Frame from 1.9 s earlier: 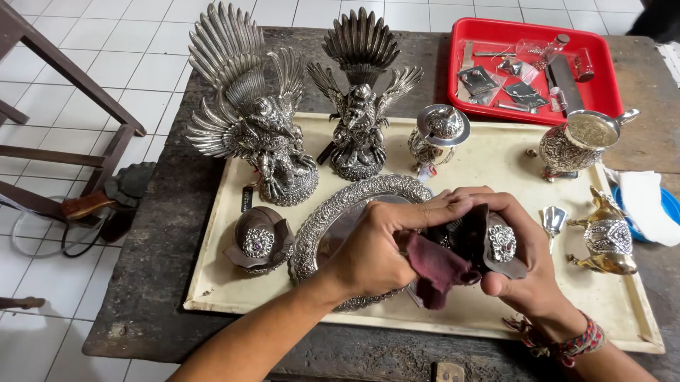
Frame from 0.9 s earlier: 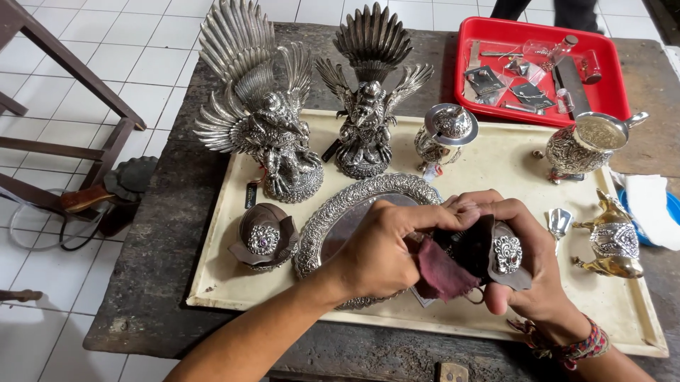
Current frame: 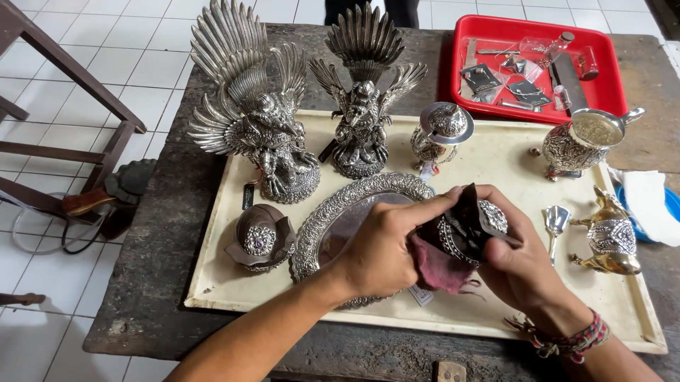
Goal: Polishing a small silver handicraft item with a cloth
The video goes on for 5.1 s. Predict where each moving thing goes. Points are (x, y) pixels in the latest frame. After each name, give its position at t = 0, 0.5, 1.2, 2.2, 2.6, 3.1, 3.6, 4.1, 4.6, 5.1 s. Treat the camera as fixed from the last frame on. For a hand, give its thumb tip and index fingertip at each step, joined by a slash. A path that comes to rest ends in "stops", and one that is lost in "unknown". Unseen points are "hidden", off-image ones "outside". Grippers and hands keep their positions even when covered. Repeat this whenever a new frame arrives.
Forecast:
left hand: (441, 250)/(459, 190) (438, 260)/(450, 196) (430, 255)/(441, 229) (442, 265)/(442, 223) (438, 264)/(435, 231) (436, 262)/(447, 229) (424, 233)/(431, 217) (430, 263)/(439, 212) (449, 295)/(469, 204) (433, 276)/(468, 213)
right hand: (492, 249)/(459, 200) (494, 253)/(450, 199) (463, 232)/(444, 214) (474, 251)/(455, 199) (476, 259)/(460, 197) (502, 261)/(461, 202) (546, 259)/(469, 205) (531, 264)/(461, 210) (515, 276)/(461, 221) (513, 275)/(460, 226)

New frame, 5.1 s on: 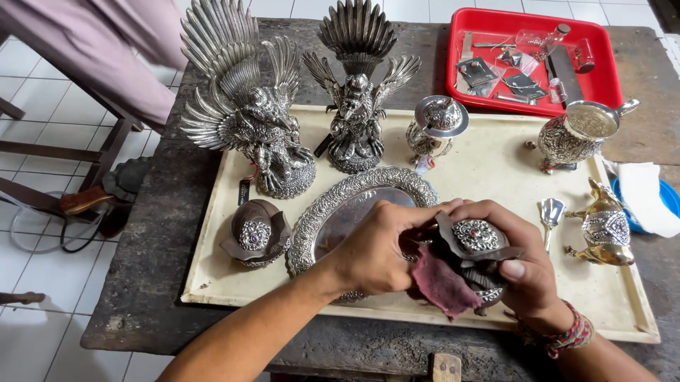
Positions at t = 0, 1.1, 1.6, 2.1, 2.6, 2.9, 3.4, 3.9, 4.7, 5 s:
left hand: (428, 269)/(463, 206) (423, 261)/(458, 218) (436, 273)/(457, 202) (430, 243)/(464, 208) (437, 239)/(455, 192) (407, 192)/(414, 182) (418, 225)/(437, 175) (432, 237)/(440, 183) (428, 250)/(445, 191) (441, 235)/(442, 186)
right hand: (506, 267)/(455, 219) (532, 250)/(455, 230) (504, 255)/(451, 216) (498, 254)/(469, 199) (479, 267)/(478, 192) (447, 261)/(481, 190) (437, 243)/(474, 199) (436, 240)/(470, 204) (432, 254)/(466, 205) (427, 250)/(459, 196)

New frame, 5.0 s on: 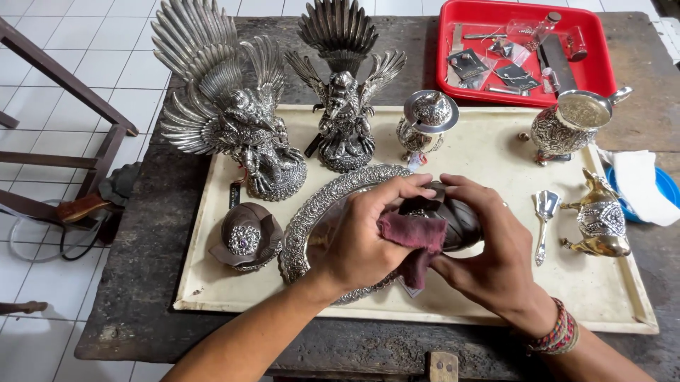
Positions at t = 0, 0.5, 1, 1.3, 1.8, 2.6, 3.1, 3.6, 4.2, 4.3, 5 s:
left hand: (432, 233)/(431, 183) (416, 224)/(439, 177) (421, 171)/(455, 107) (431, 215)/(440, 153) (432, 221)/(441, 159) (438, 233)/(445, 166) (437, 225)/(445, 171) (423, 217)/(443, 169) (431, 245)/(451, 169) (429, 244)/(448, 171) (418, 197)/(434, 164)
right hand: (419, 248)/(449, 192) (426, 251)/(447, 173) (451, 202)/(448, 107) (456, 218)/(436, 144) (455, 223)/(435, 152) (459, 229)/(437, 150) (458, 233)/(439, 153) (461, 232)/(434, 154) (484, 225)/(446, 154) (482, 225)/(444, 155) (460, 225)/(427, 166)

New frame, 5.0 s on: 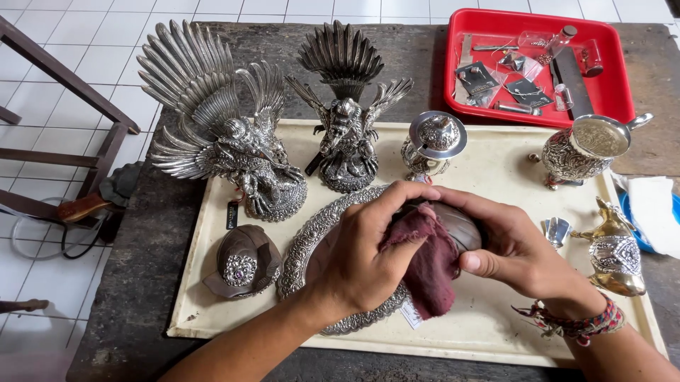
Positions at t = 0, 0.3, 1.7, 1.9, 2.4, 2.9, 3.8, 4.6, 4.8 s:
left hand: (421, 233)/(438, 196) (421, 240)/(447, 189) (440, 257)/(437, 183) (417, 255)/(445, 180) (404, 257)/(446, 182) (417, 242)/(435, 178) (394, 257)/(442, 181) (420, 249)/(431, 187) (428, 246)/(433, 183)
right hand: (464, 262)/(430, 191) (474, 248)/(437, 187) (454, 259)/(435, 177) (468, 267)/(447, 178) (479, 266)/(451, 180) (467, 265)/(440, 179) (479, 260)/(450, 178) (463, 264)/(439, 181) (468, 258)/(444, 179)

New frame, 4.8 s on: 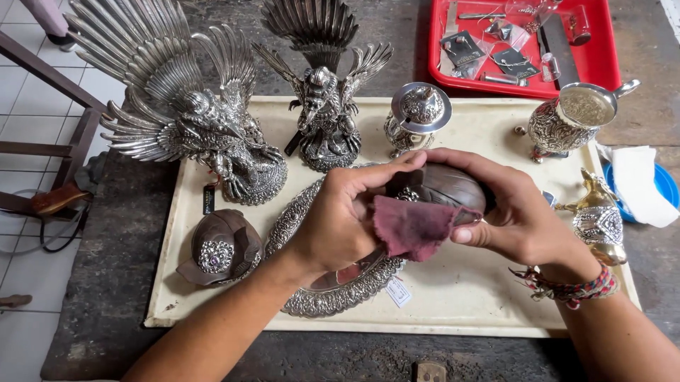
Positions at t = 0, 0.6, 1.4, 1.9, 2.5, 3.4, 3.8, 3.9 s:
left hand: (413, 225)/(418, 159) (422, 228)/(414, 158) (393, 224)/(420, 159) (398, 228)/(415, 150) (409, 218)/(412, 162) (412, 221)/(429, 171) (408, 216)/(404, 203) (395, 212)/(406, 202)
right hand: (454, 236)/(429, 155) (444, 243)/(422, 154) (457, 238)/(431, 151) (446, 242)/(428, 151) (423, 245)/(417, 159) (474, 255)/(431, 165) (427, 246)/(410, 169) (439, 257)/(418, 165)

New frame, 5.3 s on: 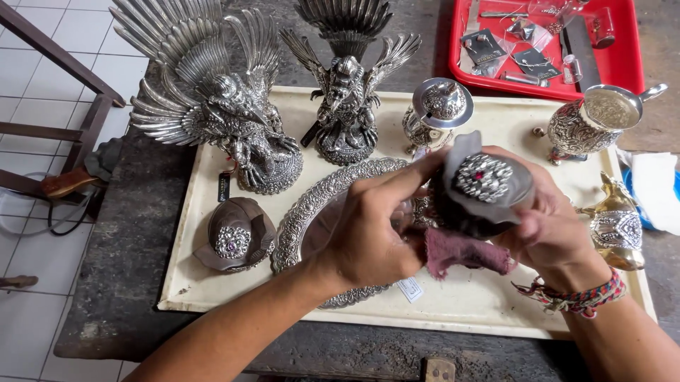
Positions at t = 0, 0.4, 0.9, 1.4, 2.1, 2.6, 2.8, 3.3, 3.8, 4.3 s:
left hand: (446, 233)/(444, 149) (443, 225)/(457, 193) (435, 222)/(434, 229) (440, 232)/(426, 224) (434, 227)/(422, 231) (430, 233)/(412, 232) (438, 223)/(425, 227) (446, 226)/(467, 185) (438, 226)/(464, 185) (446, 226)/(443, 230)
right hand: (521, 228)/(468, 158) (517, 226)/(460, 176) (530, 222)/(466, 172) (500, 239)/(469, 166) (508, 231)/(467, 164) (506, 233)/(462, 166) (508, 233)/(472, 161) (513, 231)/(457, 173) (503, 230)/(459, 165) (522, 219)/(476, 169)

